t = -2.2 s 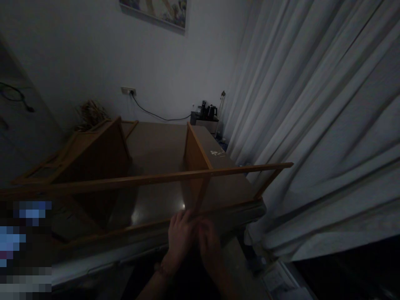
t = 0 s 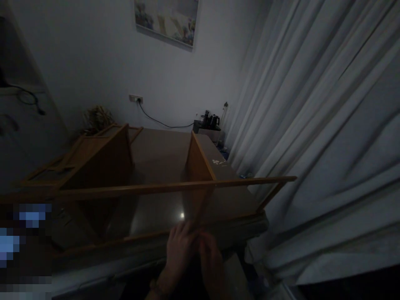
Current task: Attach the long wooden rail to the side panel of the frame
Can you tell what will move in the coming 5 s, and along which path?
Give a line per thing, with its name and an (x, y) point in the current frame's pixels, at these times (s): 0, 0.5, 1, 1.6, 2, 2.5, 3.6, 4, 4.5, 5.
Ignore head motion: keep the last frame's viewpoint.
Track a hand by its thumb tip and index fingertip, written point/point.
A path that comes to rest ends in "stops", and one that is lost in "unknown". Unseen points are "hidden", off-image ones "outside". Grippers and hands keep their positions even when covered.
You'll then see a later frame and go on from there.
right hand: (204, 243)/(200, 236) (206, 240)/(200, 239) (203, 244)/(202, 246) (203, 245)/(199, 249) (201, 247)/(201, 245) (203, 242)/(200, 244) (202, 250)/(196, 246) (202, 244)/(197, 240) (207, 243)/(203, 240) (203, 250)/(202, 243)

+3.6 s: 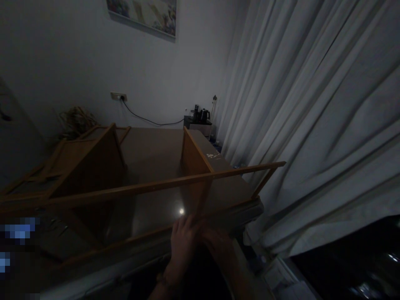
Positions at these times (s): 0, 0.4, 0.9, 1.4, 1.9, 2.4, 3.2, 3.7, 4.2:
right hand: (206, 239)/(199, 236) (204, 233)/(199, 231) (210, 232)/(205, 230) (206, 238)/(204, 233) (206, 236)/(201, 229) (204, 233)/(201, 226) (202, 238)/(197, 231) (205, 233)/(199, 228) (211, 231)/(205, 236)

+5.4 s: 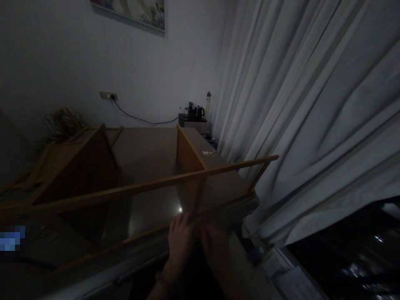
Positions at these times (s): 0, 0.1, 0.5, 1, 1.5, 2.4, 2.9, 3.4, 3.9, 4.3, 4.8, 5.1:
right hand: (204, 229)/(200, 235) (204, 229)/(200, 234) (204, 231)/(200, 230) (203, 232)/(199, 234) (203, 229)/(200, 236) (200, 234)/(196, 235) (208, 226)/(202, 225) (203, 232)/(197, 229) (202, 232)/(201, 228) (202, 235)/(197, 236) (204, 228)/(200, 222) (206, 226)/(203, 225)

